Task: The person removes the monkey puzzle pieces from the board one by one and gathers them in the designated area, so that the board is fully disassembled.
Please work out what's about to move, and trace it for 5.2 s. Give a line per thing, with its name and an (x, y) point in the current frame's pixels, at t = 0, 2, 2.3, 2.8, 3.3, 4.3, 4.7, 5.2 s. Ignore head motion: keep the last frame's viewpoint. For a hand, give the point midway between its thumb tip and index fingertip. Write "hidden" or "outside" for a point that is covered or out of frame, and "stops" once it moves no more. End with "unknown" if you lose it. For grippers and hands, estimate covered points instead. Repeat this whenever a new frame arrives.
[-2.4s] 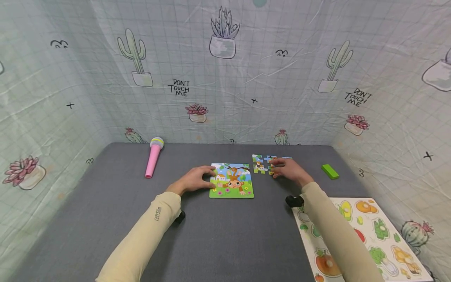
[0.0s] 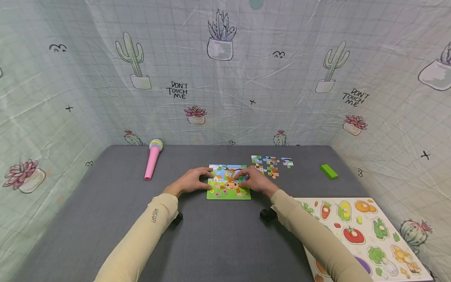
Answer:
monkey puzzle edge piece with blue sky and green bush: (241, 179) (242, 177) (250, 173) (281, 168) (287, 171) stops
right hand: (236, 184) (238, 178) (249, 173) (278, 167) (283, 171) (285, 171) stops

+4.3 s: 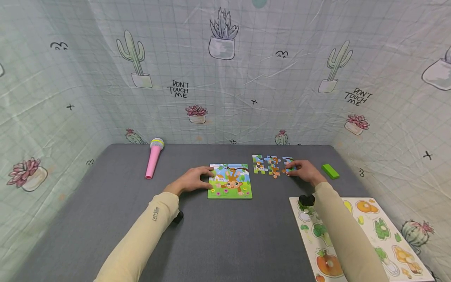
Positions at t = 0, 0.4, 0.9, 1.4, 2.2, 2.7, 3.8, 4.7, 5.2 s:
right hand: (287, 171) (290, 172) (289, 172) (254, 171) (217, 184) (217, 184) (213, 188) stops

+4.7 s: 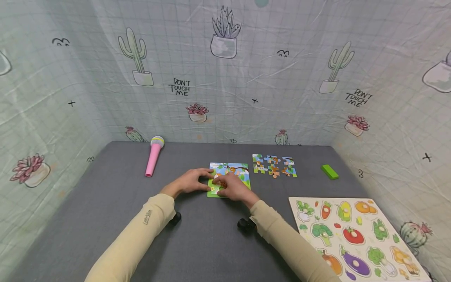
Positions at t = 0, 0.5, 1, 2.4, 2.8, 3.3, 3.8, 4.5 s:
green corner puzzle piece with yellow and pink flowers: (215, 189) (215, 186) (231, 180) (259, 182) stops
right hand: (213, 190) (213, 187) (231, 179) (258, 180) (257, 181) (258, 182) (258, 183) (233, 186)

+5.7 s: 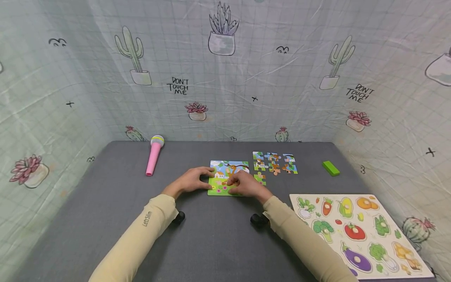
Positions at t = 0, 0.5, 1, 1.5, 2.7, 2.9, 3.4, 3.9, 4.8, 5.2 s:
green edge puzzle piece with pink flower and monkey chin: (227, 188) (228, 185) (228, 184) (229, 185) (263, 173) (273, 172) (275, 178) stops
right hand: (227, 190) (226, 187) (227, 186) (227, 186) (257, 173) (269, 172) (273, 177) (275, 179) (275, 183) (274, 179)

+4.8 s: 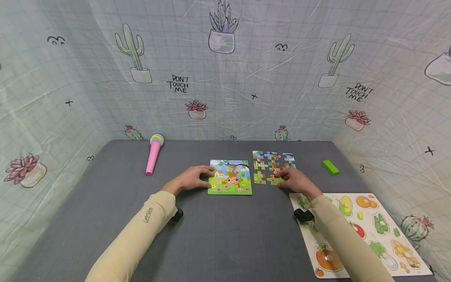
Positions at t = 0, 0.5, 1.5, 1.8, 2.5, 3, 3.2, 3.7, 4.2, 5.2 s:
green corner puzzle piece with yellow flower: (245, 187) (245, 187) (245, 187) (245, 187) (244, 187) (243, 187) (243, 187) (243, 186) (253, 182) (297, 179)
right hand: (275, 182) (273, 177) (243, 179) (241, 183) (240, 187) (240, 188) (239, 188) (239, 185) (251, 179) (295, 177)

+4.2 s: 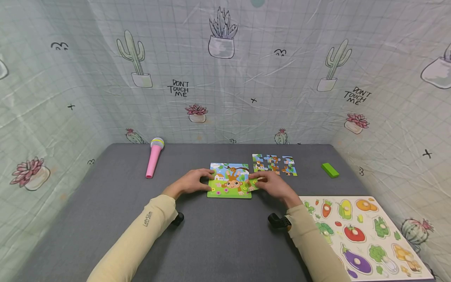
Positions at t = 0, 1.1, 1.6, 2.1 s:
green corner puzzle piece with yellow flower: (253, 185) (297, 182) stops
right hand: (250, 182) (295, 180) stops

